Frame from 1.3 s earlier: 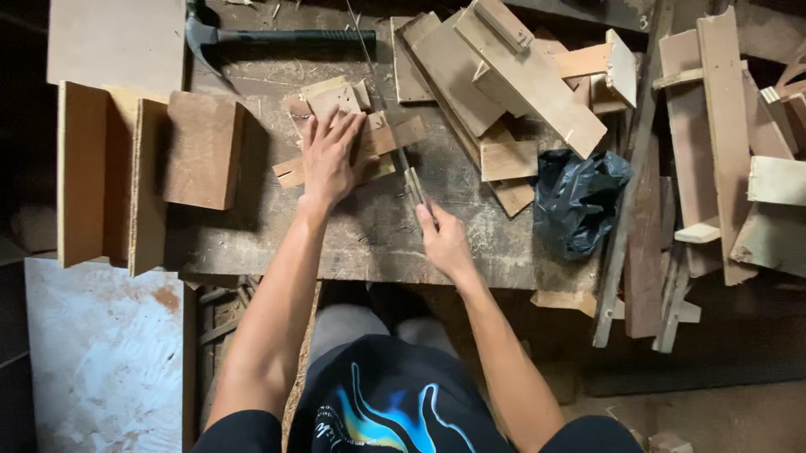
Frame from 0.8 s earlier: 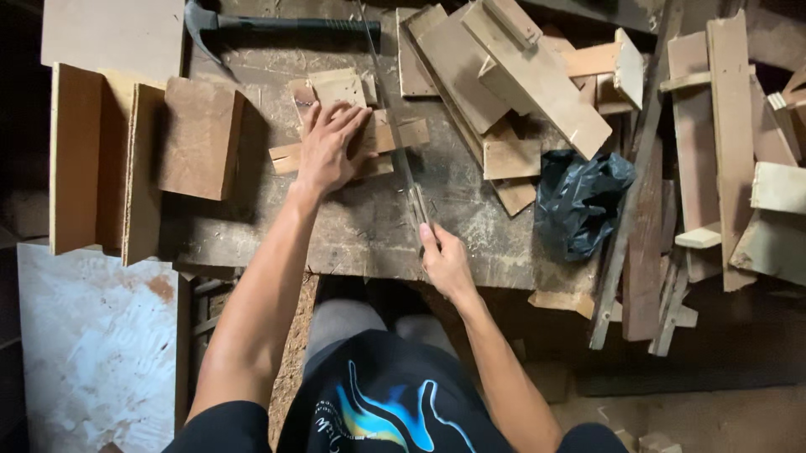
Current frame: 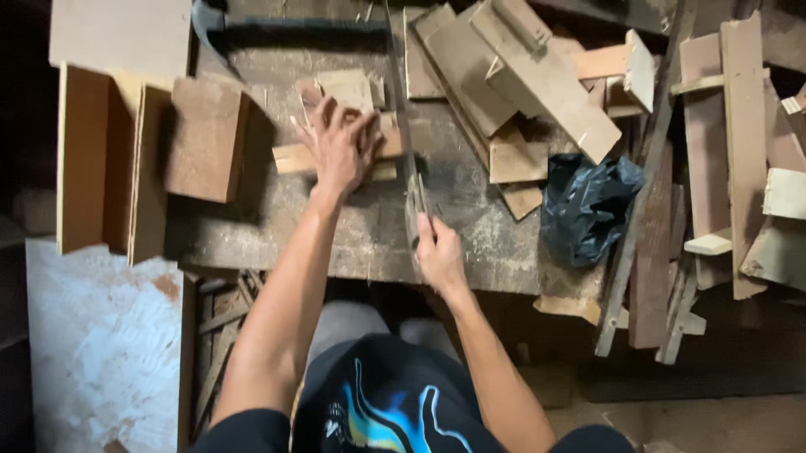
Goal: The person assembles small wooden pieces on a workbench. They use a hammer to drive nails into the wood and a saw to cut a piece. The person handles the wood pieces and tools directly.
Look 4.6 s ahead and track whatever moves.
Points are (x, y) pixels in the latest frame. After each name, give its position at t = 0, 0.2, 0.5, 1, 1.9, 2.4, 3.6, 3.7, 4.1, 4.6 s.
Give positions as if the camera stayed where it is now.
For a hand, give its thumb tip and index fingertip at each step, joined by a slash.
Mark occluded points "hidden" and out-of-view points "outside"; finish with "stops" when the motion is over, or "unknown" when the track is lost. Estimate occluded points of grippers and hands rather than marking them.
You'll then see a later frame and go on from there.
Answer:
hand saw: (405, 136) (410, 151) (408, 148) (408, 135) (415, 133) (404, 137) (405, 142) (402, 149) (404, 145) (402, 137)
left hand: (379, 134)/(373, 115) (378, 136)/(372, 115) (377, 135)/(372, 116) (348, 181)/(307, 135) (339, 148)/(302, 117) (378, 145)/(366, 118) stops
right hand: (420, 218)/(415, 235) (423, 233)/(417, 246) (422, 225)/(417, 232) (423, 222)/(414, 233) (428, 216)/(421, 233) (421, 216)/(415, 224) (420, 221)/(418, 242) (421, 228)/(420, 224) (420, 216)/(416, 213) (417, 220)/(409, 230)

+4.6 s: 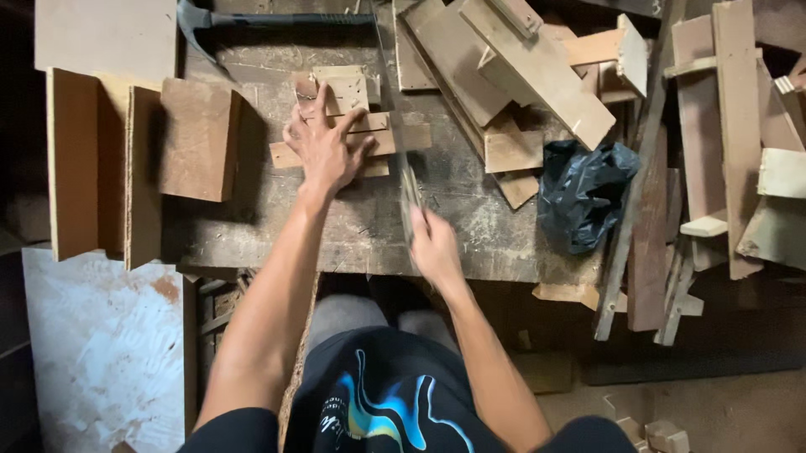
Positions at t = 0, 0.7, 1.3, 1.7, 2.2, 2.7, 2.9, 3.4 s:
hand saw: (398, 131) (399, 143) (402, 134) (430, 130) (525, 158) (547, 166) (540, 160) (439, 142)
long narrow wooden strip: (351, 146) (354, 142) (351, 144) (363, 175) (427, 223) (438, 226) stops
small rectangular wooden board: (514, 151) (514, 151) (514, 151) (514, 151) (514, 151) (533, 158) (516, 153) (390, 172)
left hand: (374, 142)/(363, 115) (370, 139)/(358, 112) (390, 168)/(384, 121) (404, 163)/(411, 143) (474, 228)/(482, 203) (496, 180)/(505, 158) (490, 176)/(495, 164) (366, 168)/(364, 164)
right hand: (416, 214)/(408, 225) (418, 230)/(419, 218) (421, 219)/(420, 213) (438, 214)/(438, 190) (513, 239)/(511, 217) (535, 248)/(532, 227) (531, 246)/(520, 230) (460, 223)/(449, 244)

